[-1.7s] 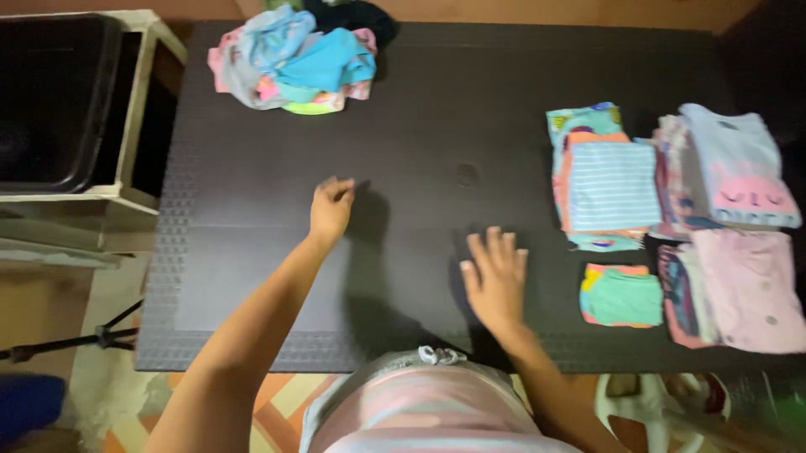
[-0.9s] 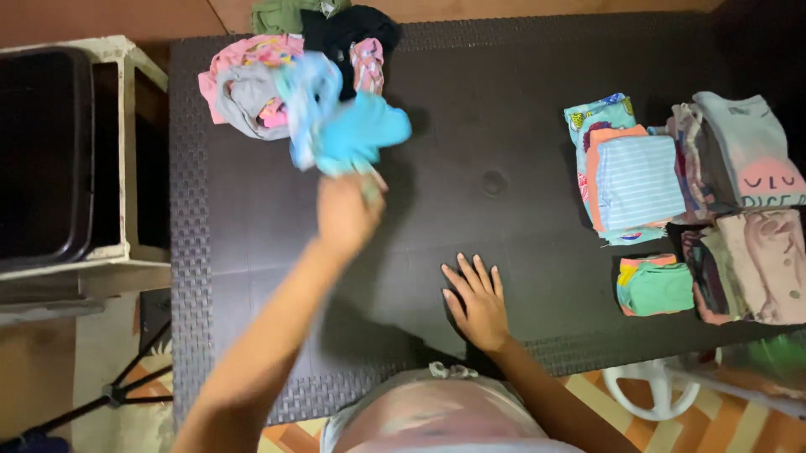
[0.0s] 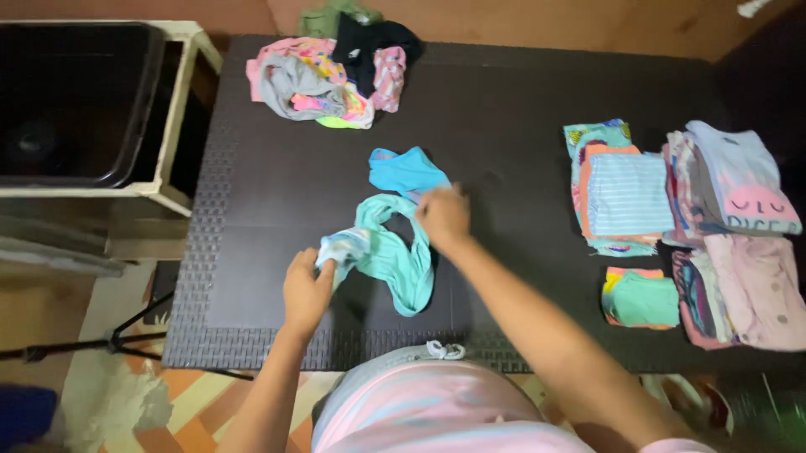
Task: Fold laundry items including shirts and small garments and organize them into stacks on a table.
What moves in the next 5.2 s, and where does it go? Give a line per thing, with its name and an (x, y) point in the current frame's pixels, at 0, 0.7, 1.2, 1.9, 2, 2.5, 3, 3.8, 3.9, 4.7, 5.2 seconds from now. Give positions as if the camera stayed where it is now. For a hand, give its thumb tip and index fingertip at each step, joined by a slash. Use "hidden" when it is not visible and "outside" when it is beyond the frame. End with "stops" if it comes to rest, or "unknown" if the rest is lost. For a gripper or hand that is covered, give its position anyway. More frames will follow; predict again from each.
light blue cartoon-print underwear: (343, 248) (355, 281) (366, 284) (437, 274) (432, 274) (453, 270) (470, 274) (492, 259) (501, 232) (461, 257) (460, 254)
mint green underwear: (398, 252) (339, 141) stops
turquoise blue underwear: (408, 172) (376, 119) (373, 110) stops
left hand: (330, 261)/(321, 258) (342, 256)/(357, 251) (375, 273)/(376, 247) (412, 267)/(398, 253) (430, 267)/(421, 276) (434, 261)/(450, 266) (408, 227)/(425, 230) (435, 242)/(426, 224) (431, 238)/(440, 219) (408, 252)/(400, 244) (441, 273)/(439, 240)
right hand: (422, 211)/(426, 205) (376, 159)/(380, 134) (434, 244)/(434, 237) (456, 265)/(459, 251) (451, 271)/(452, 264) (444, 272)/(458, 245) (485, 273)/(463, 288) (535, 245)/(539, 231) (540, 240)/(537, 213) (507, 241)/(509, 223) (462, 264)/(466, 235)

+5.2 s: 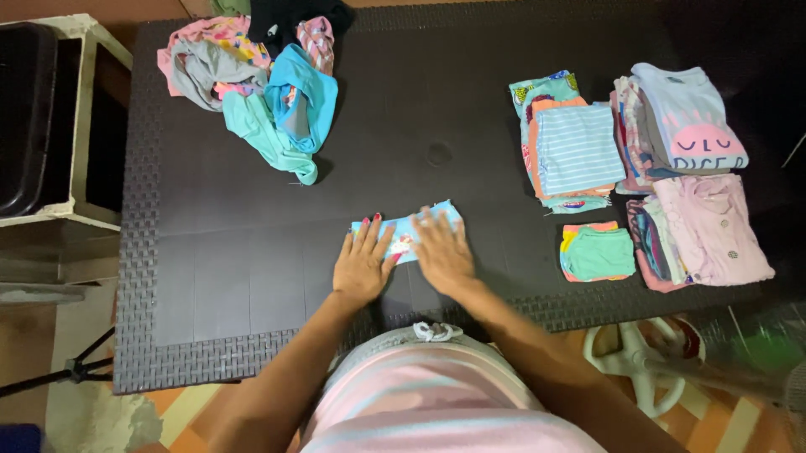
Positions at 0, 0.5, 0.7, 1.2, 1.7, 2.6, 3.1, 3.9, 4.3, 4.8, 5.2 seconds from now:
light blue cartoon-print underwear: (403, 237) (416, 248) (421, 256) (418, 257) (430, 254) (592, 253) (598, 253) (593, 244) stops
mint green underwear: (266, 136) (266, 136) (266, 136) (266, 136) (266, 136) (266, 136) (266, 136) (301, 224) (303, 243) (339, 266) (363, 243)
left hand: (395, 258)/(389, 225) (417, 248)/(406, 232) (425, 255)/(435, 241) (387, 247)/(374, 226) (418, 238)/(424, 234) (568, 240)/(549, 237) (471, 207)/(482, 208) (325, 286)/(315, 280) (329, 289)/(299, 276) (322, 263)/(326, 259) (371, 271)/(355, 268)
right hand: (414, 246)/(415, 215) (446, 226)/(446, 216) (447, 224)/(428, 228) (435, 240)/(432, 243) (453, 232)/(434, 239) (639, 240)/(645, 219) (570, 241)/(583, 216) (433, 239)/(430, 226) (294, 225)/(283, 225) (398, 287)/(411, 279) (378, 296)/(365, 262)

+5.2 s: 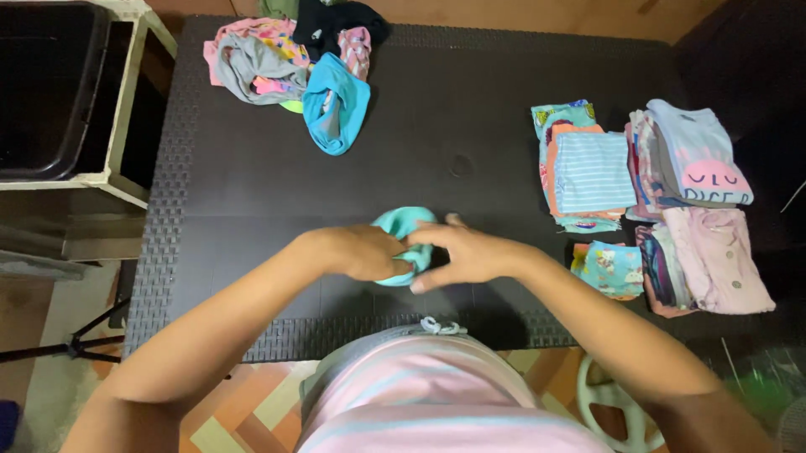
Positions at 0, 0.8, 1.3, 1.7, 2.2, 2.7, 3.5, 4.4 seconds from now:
mint green underwear: (403, 242) (437, 234) (444, 168) (422, 230) (415, 223) (418, 247) (420, 229) (430, 250)
left hand: (409, 269)/(390, 265) (398, 222)/(372, 216) (381, 219)/(375, 207) (371, 228)/(362, 221) (409, 231)/(406, 204) (432, 232)/(414, 227) (379, 221)/(372, 216) (427, 239)/(424, 236)
right hand: (419, 292)/(406, 259) (471, 214)/(495, 232) (491, 211)/(505, 183) (487, 216)/(475, 202) (416, 220)/(414, 189) (450, 219)/(465, 200) (442, 210)/(429, 220) (444, 251)/(445, 239)

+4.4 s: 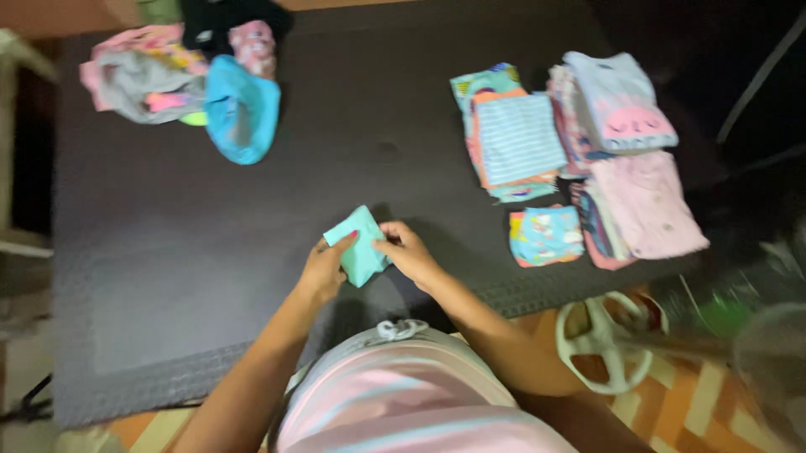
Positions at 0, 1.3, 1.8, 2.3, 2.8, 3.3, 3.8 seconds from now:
mint green underwear: (359, 247) (539, 217) (531, 214) (519, 214) stops
turquoise blue underwear: (242, 109) (242, 109) (225, 116) (306, 213) (312, 223) (323, 189) (320, 189)
left hand: (354, 236)/(353, 233) (406, 180)/(408, 172) (257, 174)/(230, 161) (311, 242)/(298, 220) (294, 200)/(284, 184) (258, 198)/(267, 191) (287, 222)/(273, 170)
right hand: (375, 244)/(376, 231) (519, 220)/(527, 189) (505, 237)/(521, 208) (338, 230)/(340, 207) (344, 226)/(339, 211) (377, 160)/(374, 154) (375, 195)/(358, 187)

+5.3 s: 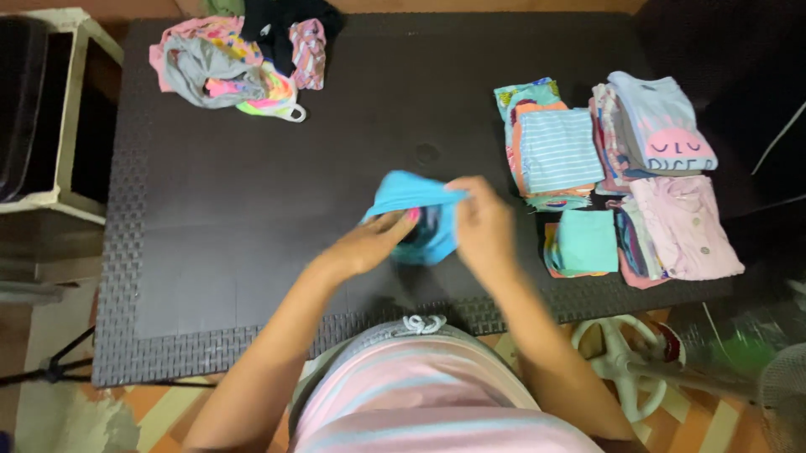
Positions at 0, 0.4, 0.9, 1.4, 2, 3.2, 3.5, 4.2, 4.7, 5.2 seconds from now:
turquoise blue underwear: (417, 216) (416, 189) (398, 238) (383, 199) (418, 211) (406, 248) (403, 249) (396, 224) (397, 225) (412, 231)
left hand: (423, 217)/(415, 200) (388, 206)/(369, 185) (383, 225)/(378, 217) (387, 197)/(408, 179) (387, 232)/(397, 196) (393, 251)/(391, 221) (363, 308)/(385, 274) (342, 216)/(335, 222) (349, 218)/(338, 223) (403, 226)/(395, 210)
right hand: (463, 203)/(454, 189) (485, 182)/(485, 169) (487, 197)/(470, 197) (404, 224)/(413, 176) (472, 188)/(477, 175) (403, 245)/(402, 216) (436, 291)/(419, 262) (453, 209)/(457, 206) (403, 242)/(403, 209) (430, 236)/(444, 213)

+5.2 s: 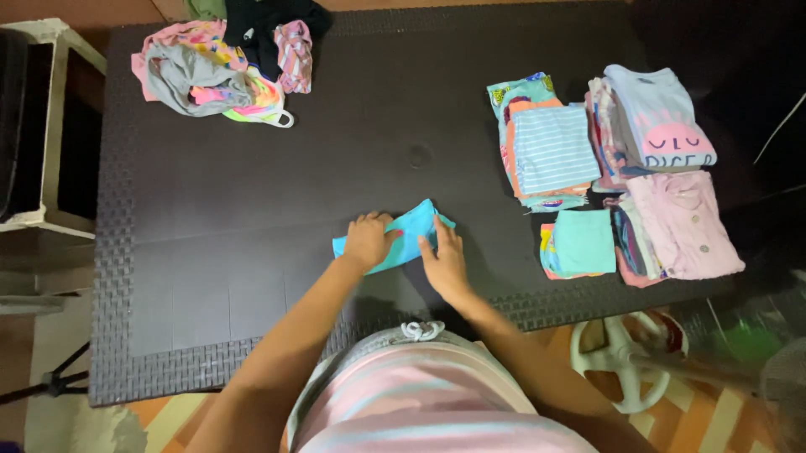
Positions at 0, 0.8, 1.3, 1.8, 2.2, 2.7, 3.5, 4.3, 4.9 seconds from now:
turquoise blue underwear: (401, 238) (385, 236) (383, 251) (370, 259) (375, 249) (580, 218) (592, 231) (577, 232) (542, 200)
left hand: (392, 231)/(384, 215) (384, 233)/(366, 212) (390, 260)/(387, 252) (375, 265)/(357, 256) (377, 263)/(363, 263) (549, 240)/(541, 218) (539, 245)/(535, 248) (338, 219)/(342, 216) (235, 122)/(214, 88)
right hand: (419, 241)/(433, 216) (390, 238)/(385, 226) (401, 238)/(411, 223) (376, 240)/(379, 210) (379, 264)/(378, 235) (581, 223)/(590, 195) (564, 229)/(562, 202) (560, 221)/(570, 186) (414, 254)/(419, 238)

